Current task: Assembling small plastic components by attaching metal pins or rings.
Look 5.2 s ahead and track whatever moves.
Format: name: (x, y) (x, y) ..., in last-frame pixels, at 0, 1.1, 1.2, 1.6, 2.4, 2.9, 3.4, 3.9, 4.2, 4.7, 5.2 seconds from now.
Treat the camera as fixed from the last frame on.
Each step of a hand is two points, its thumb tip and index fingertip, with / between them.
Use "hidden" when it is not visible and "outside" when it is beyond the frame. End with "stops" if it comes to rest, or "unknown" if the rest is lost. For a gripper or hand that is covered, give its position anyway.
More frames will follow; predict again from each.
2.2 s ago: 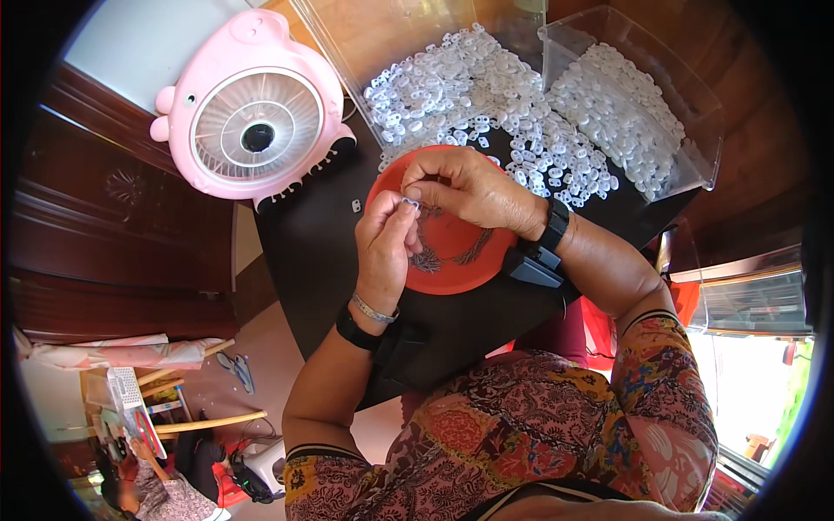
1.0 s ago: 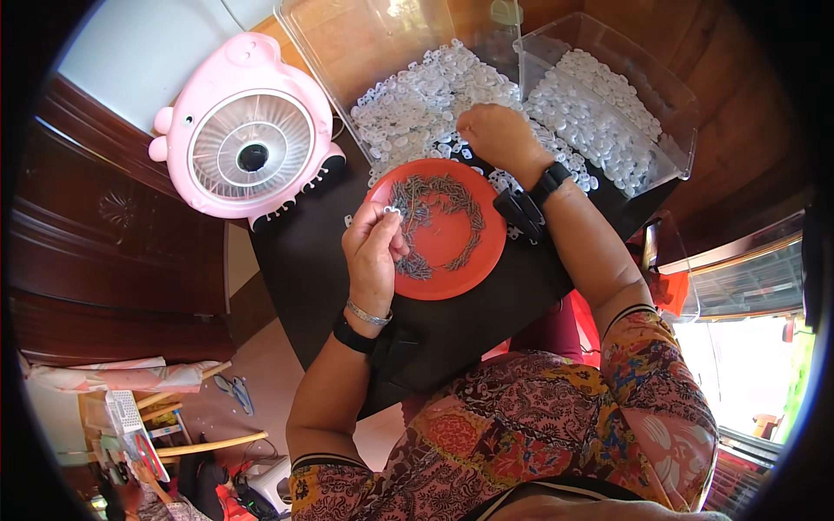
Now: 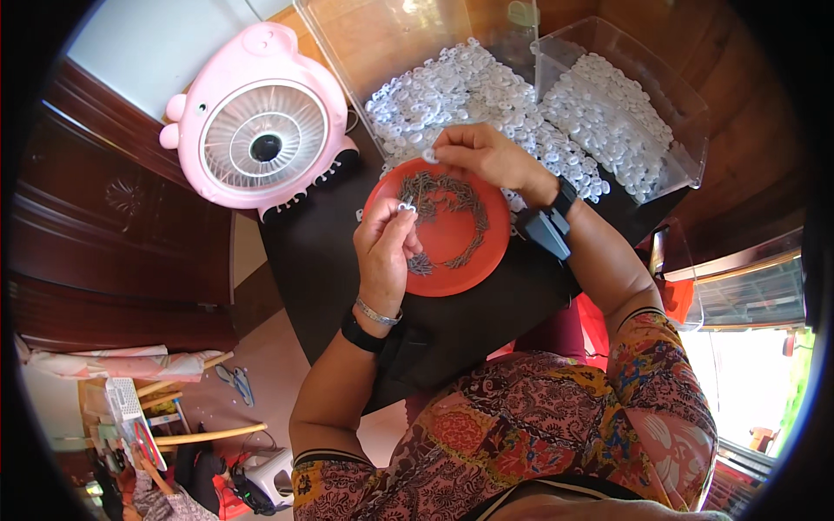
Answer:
small white plastic piece: (407, 207) (404, 208) (404, 208) (406, 209) (404, 208) (408, 215) (408, 212) (399, 205) (575, 22) hidden hidden
small white plastic piece: (430, 155) (407, 193) (406, 195) (404, 200) (406, 205) (411, 214) (411, 211) (402, 203) (578, 21) hidden hidden
left hand: (405, 210)/(410, 220) (402, 210)/(409, 221) (403, 210)/(409, 221) (405, 209)/(411, 219) (395, 206)/(412, 214) (391, 210)/(414, 216) (392, 208)/(415, 213) (382, 211)/(401, 211) (395, 212)/(413, 218) (412, 215)/(429, 224) (420, 214)/(437, 224)
right hand: (438, 155)/(435, 161) (417, 194)/(417, 200) (418, 196)/(417, 201) (416, 204)/(414, 203) (417, 227)/(402, 199) (415, 230)/(408, 208) (411, 229)/(405, 207) (412, 220)/(405, 193) (572, 43)/(581, 17) (559, 229)/(559, 219) (541, 222)/(543, 215)

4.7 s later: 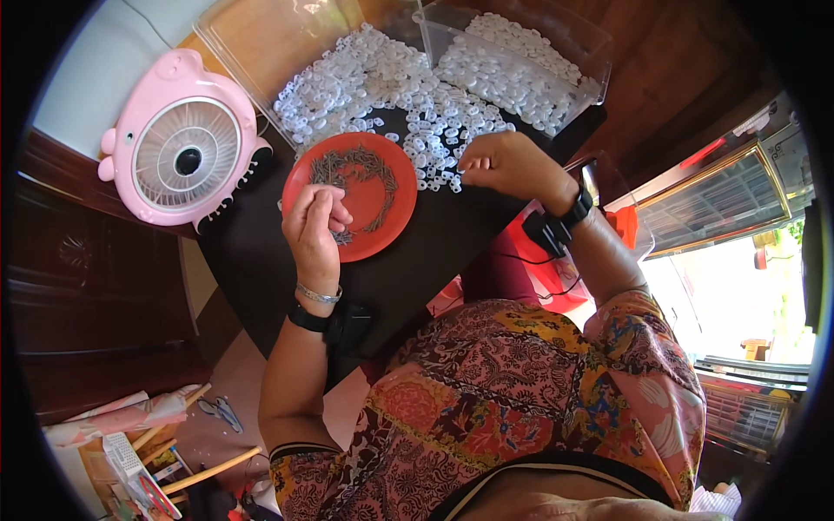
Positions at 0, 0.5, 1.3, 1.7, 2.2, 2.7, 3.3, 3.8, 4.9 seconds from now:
small white plastic piece: hidden hidden (323, 185) (316, 182) (312, 181) (337, 191) (361, 200) stops
left hand: (320, 190)/(339, 196) (328, 188)/(346, 194) (309, 179)/(327, 187) (310, 179)/(323, 192) (306, 184)/(316, 194) (335, 193)/(342, 201) (357, 203)/(361, 215) (359, 206)/(362, 219) (353, 201)/(357, 213)
right hand: (467, 175)/(467, 166) (452, 174)/(454, 168) (337, 190)/(325, 177) (348, 180)/(340, 173) (354, 191)/(358, 190) (359, 183)/(357, 181) (368, 183)/(366, 190) (367, 193)/(370, 197) (452, 121)/(454, 123)

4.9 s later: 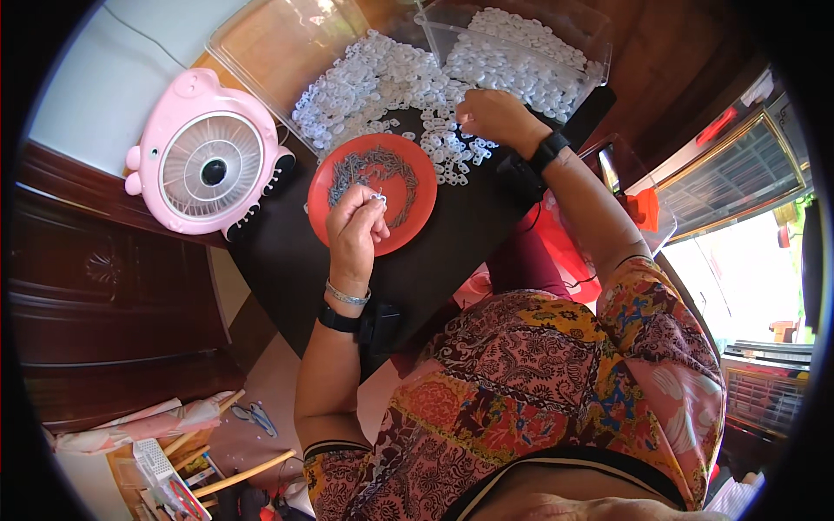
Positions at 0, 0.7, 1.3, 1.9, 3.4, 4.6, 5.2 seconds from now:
small white plastic piece: (379, 198) (399, 205) (393, 205) (389, 206) (397, 209) hidden hidden
small white plastic piece: hidden (399, 150) (394, 187) (390, 186) (399, 207) hidden hidden
thin metal pin: (380, 191) (399, 198) hidden hidden hidden hidden hidden
left hand: (375, 199)/(381, 210) (394, 206)/(400, 213) (387, 206)/(397, 216) (386, 207)/(388, 220) (377, 202)/(398, 203) (368, 200)/(386, 210) (374, 200)/(390, 210)
right hand: (465, 117)/(468, 118) (403, 149)/(395, 145) (404, 185)/(400, 181) (399, 187)/(394, 181) (402, 222)/(390, 198) (481, 119)/(480, 114) (484, 148)/(486, 142)

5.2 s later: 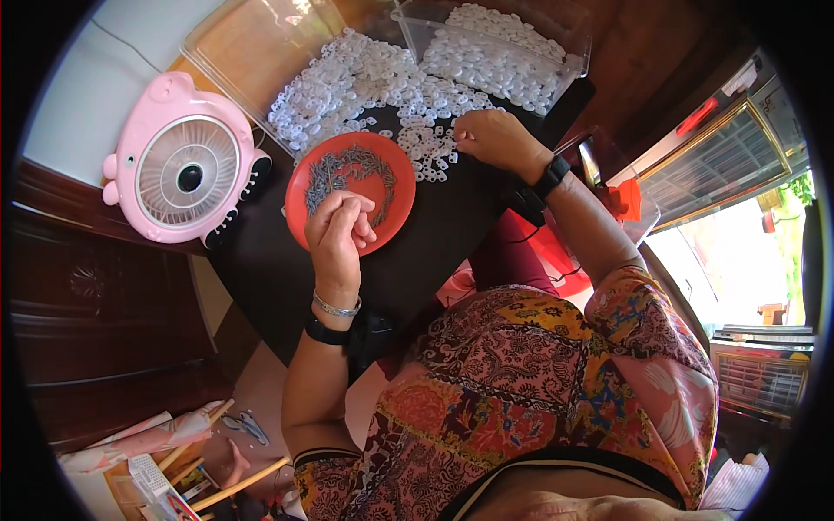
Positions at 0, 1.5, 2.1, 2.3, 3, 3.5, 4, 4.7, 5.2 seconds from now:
small white plastic piece: hidden (291, 189) (321, 187) (350, 193) (365, 200) (368, 201) stops
thin metal pin: hidden hidden (351, 163) (357, 169) (366, 187) (366, 192) (366, 190) (365, 193) (370, 196)
left hand: (351, 199)/(368, 209) (287, 191)/(297, 196) (320, 188)/(328, 198) (346, 195)/(355, 207) (364, 203)/(364, 218) (368, 206)/(366, 224) (365, 205)/(365, 222) (366, 206)/(366, 222) (370, 207)/(372, 221)
right hand: (462, 143)/(465, 137) (353, 221)/(346, 219) (356, 166)/(357, 172) (361, 167)/(366, 178) (373, 184)/(370, 190) (372, 189)/(377, 195) (372, 184)/(373, 195) (372, 191)/(376, 196) (376, 194)/(383, 196)

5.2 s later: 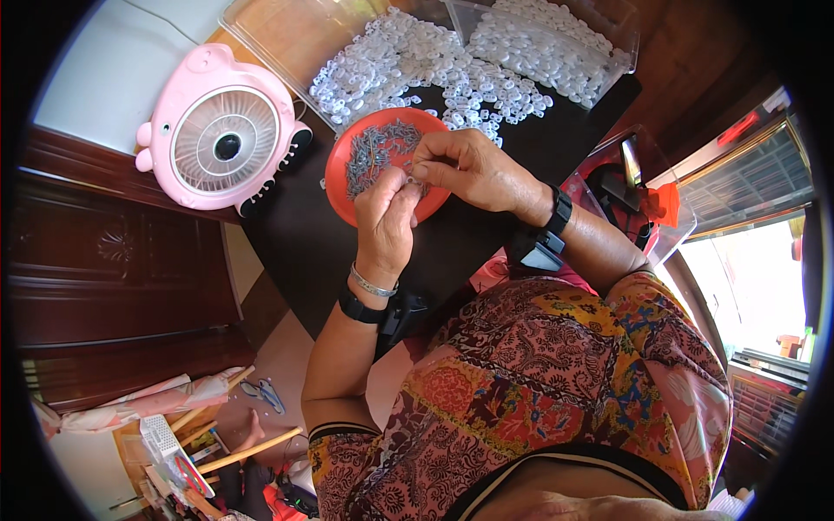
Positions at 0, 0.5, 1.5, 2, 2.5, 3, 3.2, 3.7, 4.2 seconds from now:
small white plastic piece: (414, 181) (409, 179) (399, 174) (421, 188) (413, 182) (418, 186) stops
small white plastic piece: hidden hidden (478, 92) (410, 168) (422, 157) (419, 166) (420, 165) stops
left hand: (412, 185)/(412, 200) (409, 183)/(410, 200) (396, 174)/(401, 188) (417, 190)/(425, 197) (408, 184)/(414, 198) (413, 187)/(418, 198) stops
right hand: (418, 173)/(425, 175) (420, 177)/(422, 173) (484, 96)/(479, 91) (418, 161)/(411, 157) (434, 156)/(426, 151) (433, 164)/(422, 158) stops

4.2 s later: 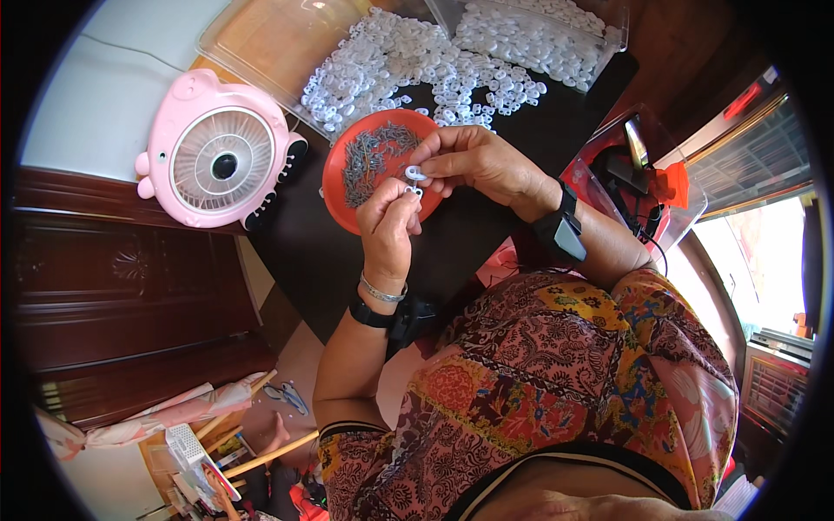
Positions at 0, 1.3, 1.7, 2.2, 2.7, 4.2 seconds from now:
small white plastic piece: (414, 173) (417, 187) (418, 195) (421, 200) (418, 200) hidden
left hand: (410, 194)/(414, 208) (403, 184)/(420, 190) (395, 191)/(408, 213) (398, 194)/(412, 210) (398, 195)/(418, 203) (366, 179)/(386, 189)
right hand: (424, 166)/(416, 166) (419, 212)/(407, 180) (421, 221)/(404, 190) (421, 220)/(410, 192) (420, 214)/(413, 195) (499, 64)/(500, 55)

